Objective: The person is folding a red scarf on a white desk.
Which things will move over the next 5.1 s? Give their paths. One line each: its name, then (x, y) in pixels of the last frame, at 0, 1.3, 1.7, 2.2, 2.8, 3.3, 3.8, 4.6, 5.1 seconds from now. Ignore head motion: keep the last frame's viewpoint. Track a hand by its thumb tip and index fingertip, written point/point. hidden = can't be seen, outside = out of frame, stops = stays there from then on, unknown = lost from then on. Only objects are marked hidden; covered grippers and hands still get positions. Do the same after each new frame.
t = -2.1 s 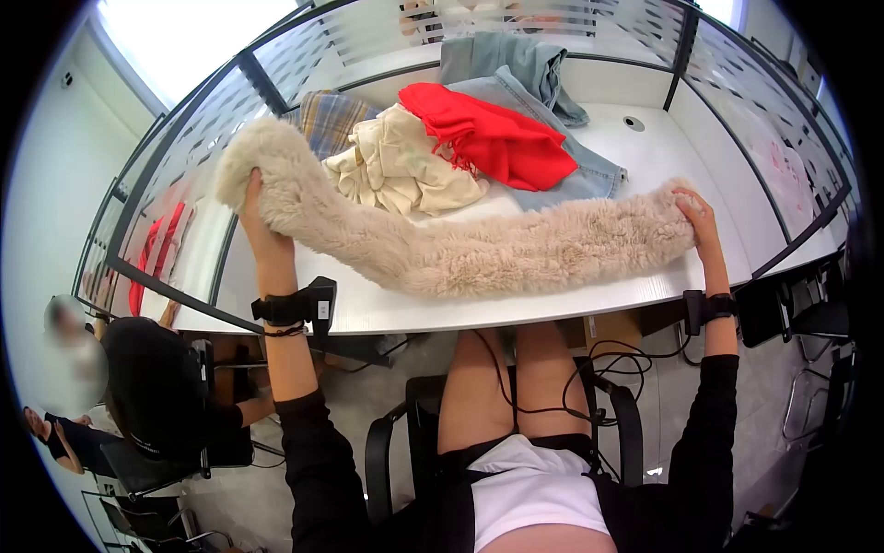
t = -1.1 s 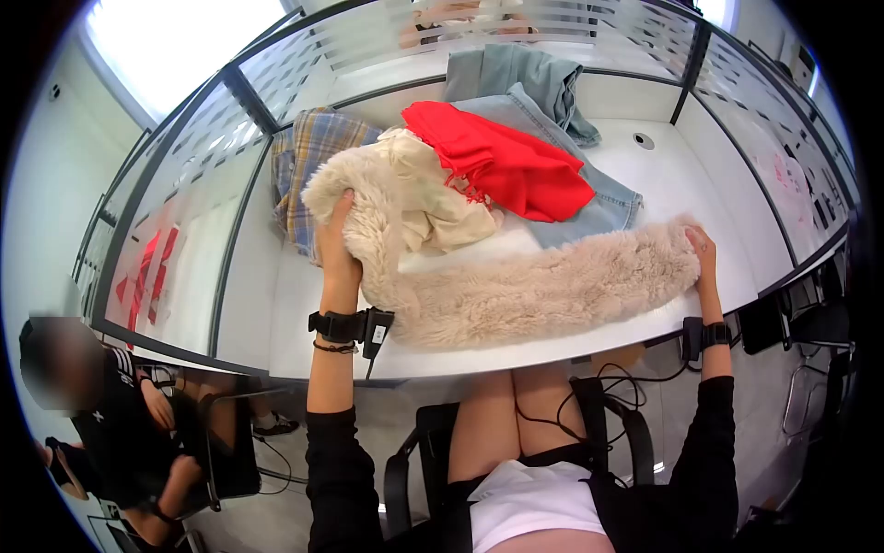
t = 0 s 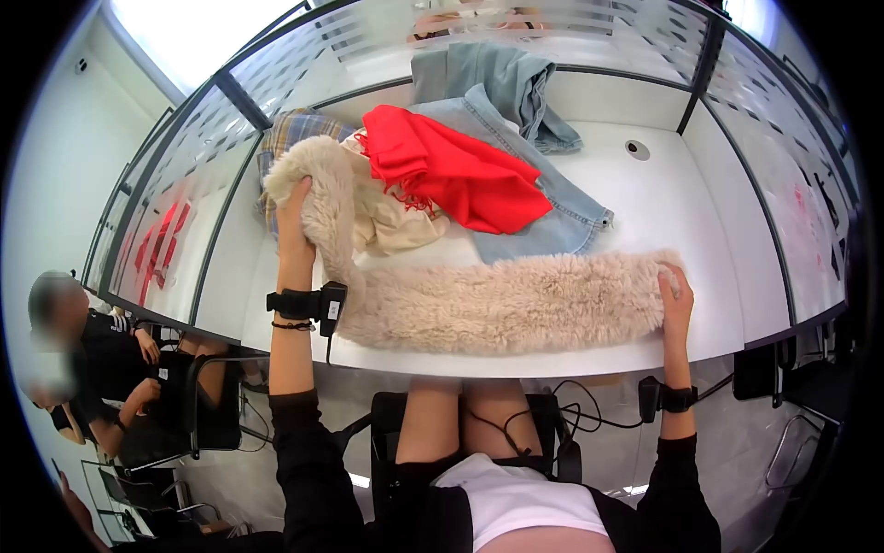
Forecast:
beige faux fur scarf: (435, 308) (394, 274) (369, 323) (439, 305) (455, 302) (427, 294) (425, 324) (413, 333) (411, 328)
left hand: (308, 180)/(311, 170) (167, 107)/(177, 91) (259, 179)/(254, 157) (546, 335)/(565, 304) (339, 295)/(312, 279) (308, 307)/(310, 290) (297, 311)/(298, 300) (321, 353)/(308, 322) (305, 326)/(293, 308)
right hand: (660, 274)/(660, 265) (651, 262)/(659, 229) (571, 281)/(563, 267) (583, 295)/(571, 302) (589, 312)/(592, 299) (580, 317)/(588, 290) (579, 339)/(574, 314) (543, 368)/(547, 332) (463, 348)/(434, 324)

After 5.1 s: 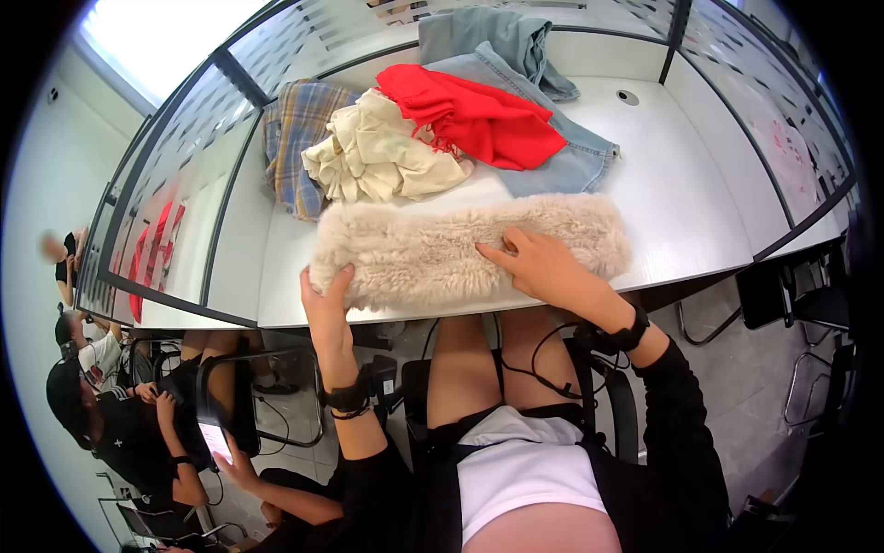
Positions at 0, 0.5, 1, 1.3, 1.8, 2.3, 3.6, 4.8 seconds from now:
beige faux fur scarf: (463, 252) (541, 221) (551, 226) (527, 225) (519, 229) (539, 247) (603, 213) (710, 171)
left hand: (349, 265)/(328, 255) (600, 257)/(604, 199) (516, 281)/(483, 223) (497, 261)/(431, 231) (471, 262)/(453, 237) (496, 289)/(511, 261) (483, 237)/(486, 203) (416, 108)/(421, 90)
right hand: (514, 269)/(485, 245) (591, 292)/(584, 275) (609, 219)/(608, 204) (545, 200)/(550, 158) (545, 218)/(547, 153) (595, 260)/(613, 221) (655, 218)/(653, 195) (734, 208)/(758, 192)

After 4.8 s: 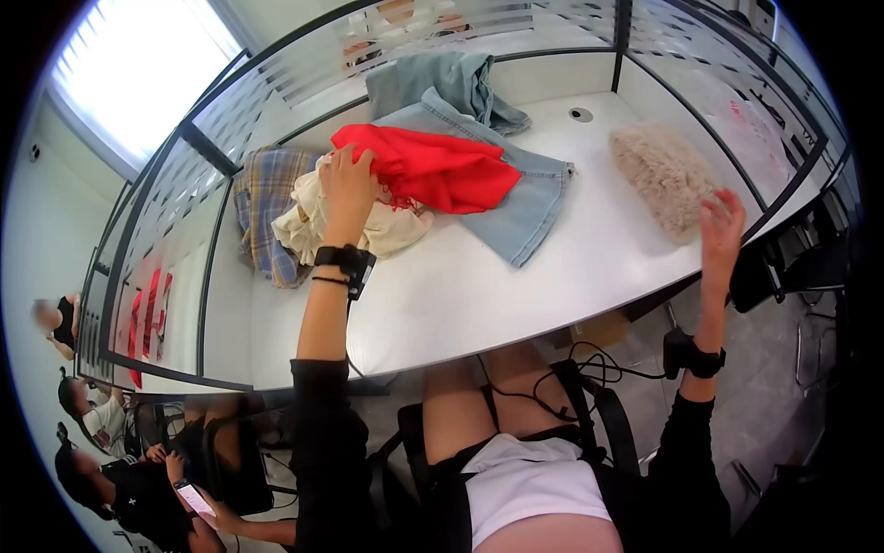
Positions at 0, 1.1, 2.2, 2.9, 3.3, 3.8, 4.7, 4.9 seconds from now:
red fringed scarf: (430, 169) (416, 234) (482, 261) (429, 212) (410, 198) (394, 190) (355, 143) (396, 241)
left hand: (370, 170)/(372, 152) (260, 159)/(268, 147) (451, 240)/(453, 230) (215, 199)/(209, 202) (164, 188)/(169, 169) (83, 134)/(88, 112) (65, 205)/(49, 179) (138, 288)/(146, 273)
right hand: (697, 212)/(720, 188) (510, 174)/(502, 167) (487, 316)/(487, 291) (645, 119)/(638, 108) (637, 99)/(625, 82) outside (692, 38)/(688, 31) (692, 153)/(687, 130)

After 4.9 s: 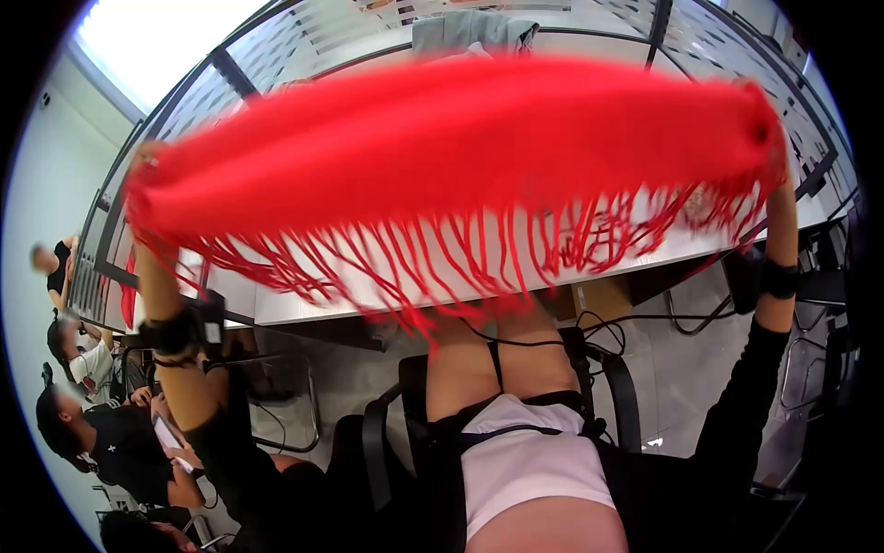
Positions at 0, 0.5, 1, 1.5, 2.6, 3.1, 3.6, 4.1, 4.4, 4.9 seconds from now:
red fringed scarf: (456, 148) (481, 203) hidden (507, 228) (465, 168) (463, 35) (506, 66) (514, 189) (510, 194) (513, 172)
left hand: (160, 173)/(172, 159) (320, 241)/(329, 208) outside (320, 285)/(321, 269) (245, 203)/(260, 197) outside (160, 122)/(179, 98) (285, 277)/(285, 267) (261, 312)/(257, 303) (330, 172)/(337, 156)
right hand: (720, 125)/(716, 107) (650, 102)/(646, 94) unknown

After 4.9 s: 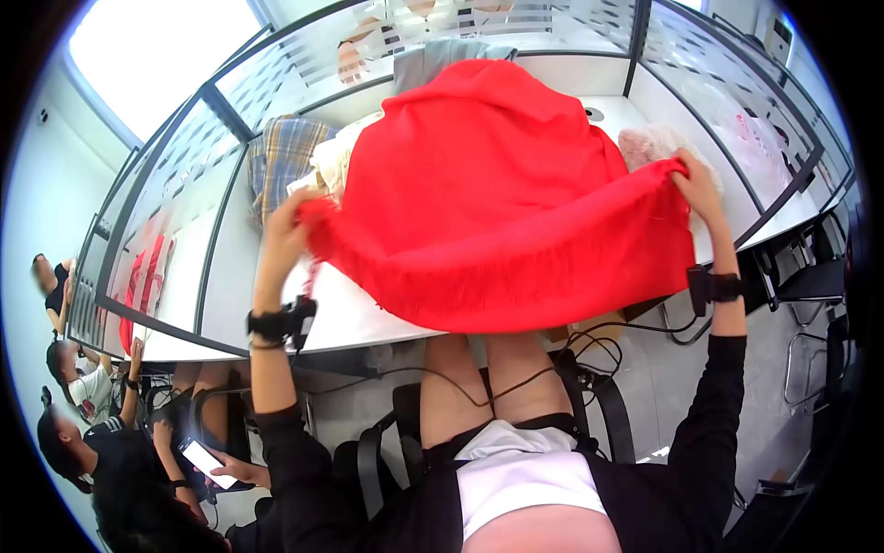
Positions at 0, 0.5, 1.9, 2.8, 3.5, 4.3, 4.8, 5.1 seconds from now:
red fringed scarf: (490, 207) (511, 190) (525, 239) (507, 220) (514, 260) (497, 256) (498, 288) (532, 262)
left hand: (315, 214)/(320, 198) (431, 100)/(421, 75) (507, 194)/(506, 177) (293, 139)/(296, 138) (504, 160)/(498, 153) (490, 194)/(432, 195) (401, 147)/(404, 115) (519, 209)/(519, 192)
right hand: (674, 174)/(674, 164) (595, 126)/(600, 114) (559, 148)/(556, 136) (627, 122)/(629, 108) (469, 205)/(488, 197) (513, 171)/(513, 175) (543, 267)/(515, 225) (531, 217)/(520, 183)

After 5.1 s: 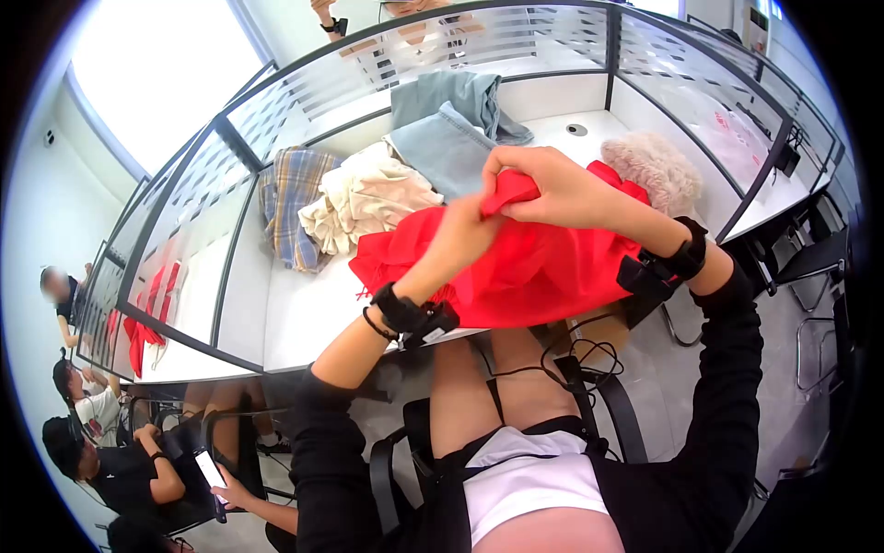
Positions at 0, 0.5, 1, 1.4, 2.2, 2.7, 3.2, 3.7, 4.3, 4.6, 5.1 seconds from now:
red fringed scarf: (518, 256) (517, 195) (470, 196) (427, 126) (406, 222) (416, 202) (427, 245) (460, 251) (462, 247) (463, 249) (481, 234)
left hand: (505, 213)/(504, 199) (365, 101)/(363, 90) (322, 153)/(315, 127) (124, 91)/(120, 84) (197, 279)/(194, 275) (211, 182)/(212, 179) (305, 201)/(321, 194) (422, 284)/(439, 259) (431, 351)/(442, 349) (449, 347)/(454, 343) (533, 249)/(545, 223)
right hand: (511, 213)/(499, 186) (598, 48)/(587, 35) (610, 93)/(596, 74) outside (709, 151)/(705, 153) (680, 77)/(680, 75) (597, 102)/(596, 107) (540, 174)/(526, 154) (506, 230)/(498, 212) (514, 209)/(512, 200) (560, 162)/(555, 158)

